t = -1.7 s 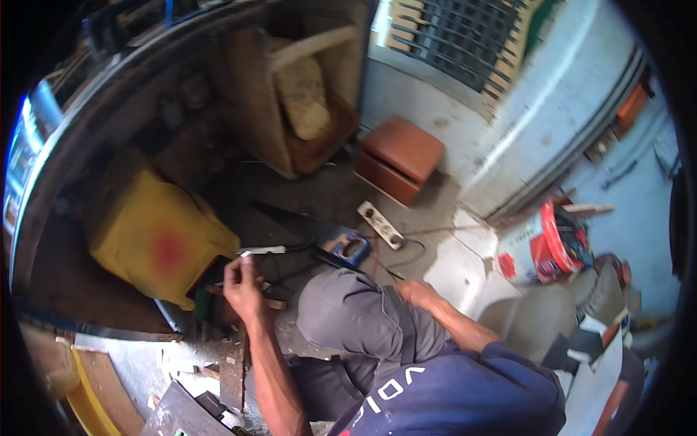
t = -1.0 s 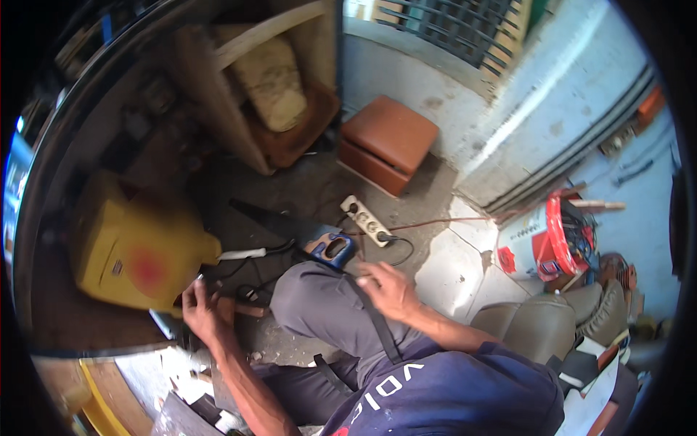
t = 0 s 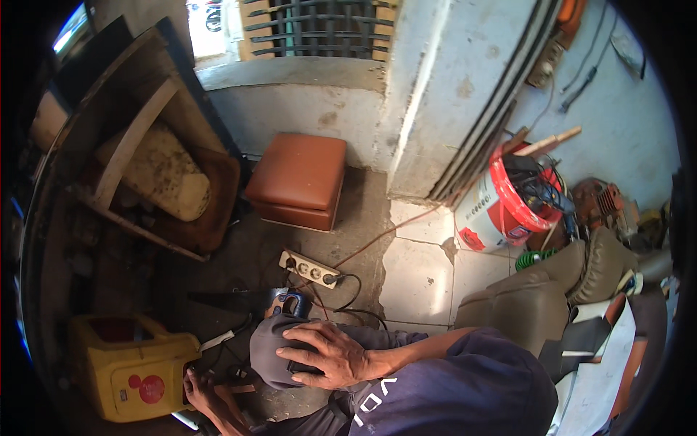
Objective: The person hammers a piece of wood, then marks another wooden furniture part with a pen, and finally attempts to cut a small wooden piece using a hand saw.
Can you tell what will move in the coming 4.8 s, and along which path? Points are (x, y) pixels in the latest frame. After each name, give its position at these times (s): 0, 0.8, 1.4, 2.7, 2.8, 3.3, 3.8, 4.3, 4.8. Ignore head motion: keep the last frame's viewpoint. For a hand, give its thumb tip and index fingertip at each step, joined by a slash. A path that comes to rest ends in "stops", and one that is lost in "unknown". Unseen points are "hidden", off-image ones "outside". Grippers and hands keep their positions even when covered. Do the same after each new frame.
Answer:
short metal tube: hidden (181, 377) outside hidden hidden hidden hidden outside (242, 422)
left hand: (188, 369)/(192, 366) (179, 374)/(185, 370) outside unknown
right hand: (298, 376)/(281, 351) (287, 360)/(271, 336) (277, 399)/(254, 374) outside outside outside unknown

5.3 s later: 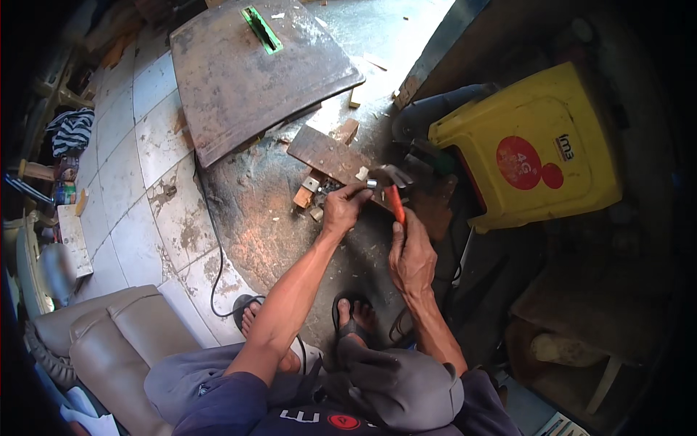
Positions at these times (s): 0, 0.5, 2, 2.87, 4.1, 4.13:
claw hammer with orange handle: (396, 204) (394, 200) (393, 187) (422, 226) (411, 216) (412, 213)
left hand: (369, 192)/(368, 186) (370, 196)/(366, 188) (374, 193)/(370, 186) (365, 190)/(363, 171) (368, 196)/(362, 179) (368, 195)/(362, 179)
right hand: (398, 226)/(408, 206) (399, 223)/(407, 206) (402, 214)/(410, 200) (418, 241)/(422, 231) (404, 232)/(410, 219) (404, 230)/(410, 215)

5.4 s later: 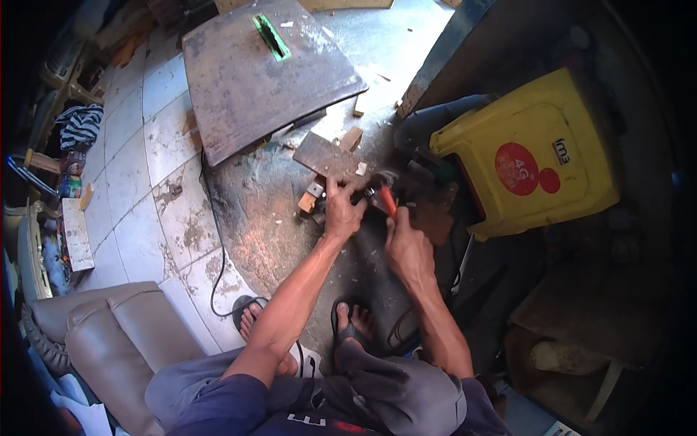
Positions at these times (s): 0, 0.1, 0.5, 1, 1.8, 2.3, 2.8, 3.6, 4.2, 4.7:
claw hammer with orange handle: (389, 202) (394, 198) (391, 210) (421, 232) (405, 223) (409, 224) (406, 225) (412, 231) (411, 231) (406, 225)
left hand: (368, 200)/(362, 186) (368, 202)/(362, 188) (368, 202)/(361, 187) (367, 208)/(369, 200) (365, 201)/(351, 194) (369, 203)/(362, 187) (369, 202)/(361, 187) (357, 203)/(371, 194) (373, 191)/(377, 184) (366, 195)/(362, 187)
right hand: (394, 219)/(402, 216) (400, 214)/(408, 213) (401, 224)/(407, 220) (413, 246)/(413, 242) (402, 237)/(406, 230) (404, 239)/(408, 232) (403, 240)/(407, 232) (409, 245)/(413, 239) (408, 245)/(412, 238) (404, 241)/(408, 234)

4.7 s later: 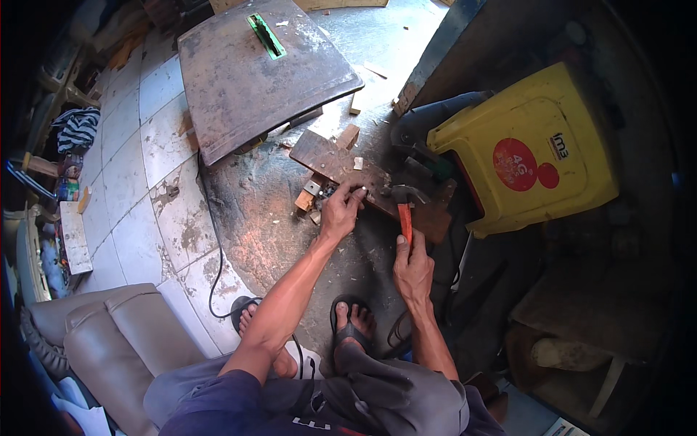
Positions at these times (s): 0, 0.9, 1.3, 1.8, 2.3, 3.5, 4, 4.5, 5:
claw hammer with orange handle: (405, 220) (397, 201) (400, 213) (370, 290) (369, 292) (385, 282) stops
small table saw: (266, 74) (266, 74) (266, 74) (266, 74) (266, 74) (266, 74) (251, 62) (253, 55) (270, 42)
left hand: (364, 191)/(360, 183) (366, 200)/(364, 188) (366, 199)/(365, 188) (345, 183)/(351, 177) (334, 183)/(334, 178) (335, 237)/(344, 238) (252, 131)/(266, 143) (327, 94)/(339, 108) (136, 187)/(141, 194)
right hand: (403, 237)/(407, 230) (399, 219)/(406, 212) (402, 230)/(408, 229) (369, 307)/(376, 293) (395, 320)/(393, 316) (456, 342)/(466, 309) (424, 371)/(432, 334) (405, 325)/(405, 287) (370, 256)/(372, 227)

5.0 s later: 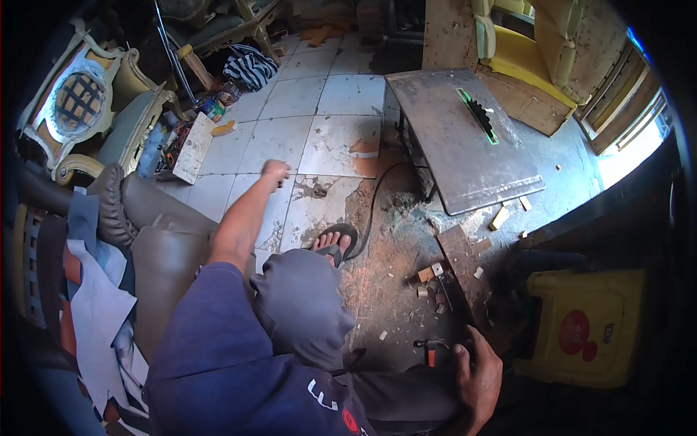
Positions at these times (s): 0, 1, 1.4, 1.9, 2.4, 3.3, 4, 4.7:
short metal tube: hidden hidden hidden hidden (457, 180) (478, 209) (459, 194) (455, 193)
curved yellow wooden piece: (223, 129) (241, 143) (270, 139) (481, 107) (511, 199) (493, 221) (502, 238) (496, 244)
left hand: (295, 162)/(296, 170) (235, 138)/(233, 147) (275, 141)/(270, 142) (472, 164)/(462, 128) (456, 175)/(461, 179) (475, 219)/(486, 203) (459, 200)/(465, 185) (456, 196)/(464, 190)
right hand: (463, 347)/(474, 330) (522, 266)/(530, 270) (503, 245)/(508, 243) (442, 119)/(502, 118) (467, 195)/(487, 189) (458, 233)/(488, 222) (466, 229)/(483, 217) (465, 228)/(487, 214)

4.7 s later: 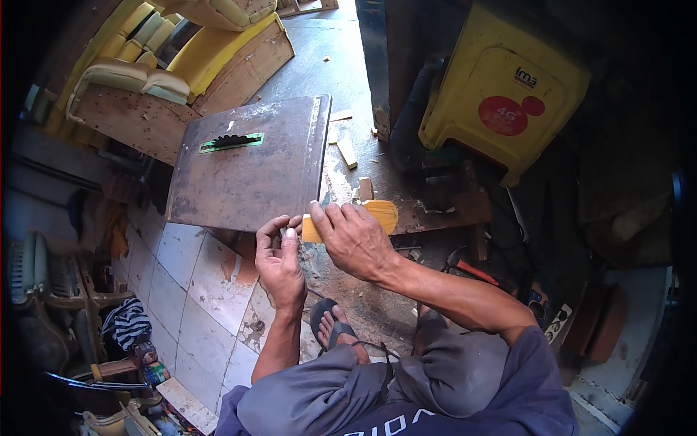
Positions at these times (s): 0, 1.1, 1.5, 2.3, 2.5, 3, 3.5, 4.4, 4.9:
curved yellow wooden piece: (351, 221) (328, 221) (356, 242) (262, 218) (267, 209) stops
black pen: hidden hidden hidden hidden (412, 247) (282, 192) (287, 201) stops
left hand: (289, 231)/(285, 218) (282, 222)/(299, 227) (321, 237)/(329, 242) (237, 178)/(251, 193) (250, 171)/(244, 184) (295, 232)/(247, 205) stops
right hand: (327, 231)/(320, 201) (353, 236)/(346, 210) (443, 288)/(443, 277) (482, 273)/(486, 262) (409, 257)/(402, 240) (279, 189)/(279, 193) (278, 205)/(278, 207) stops

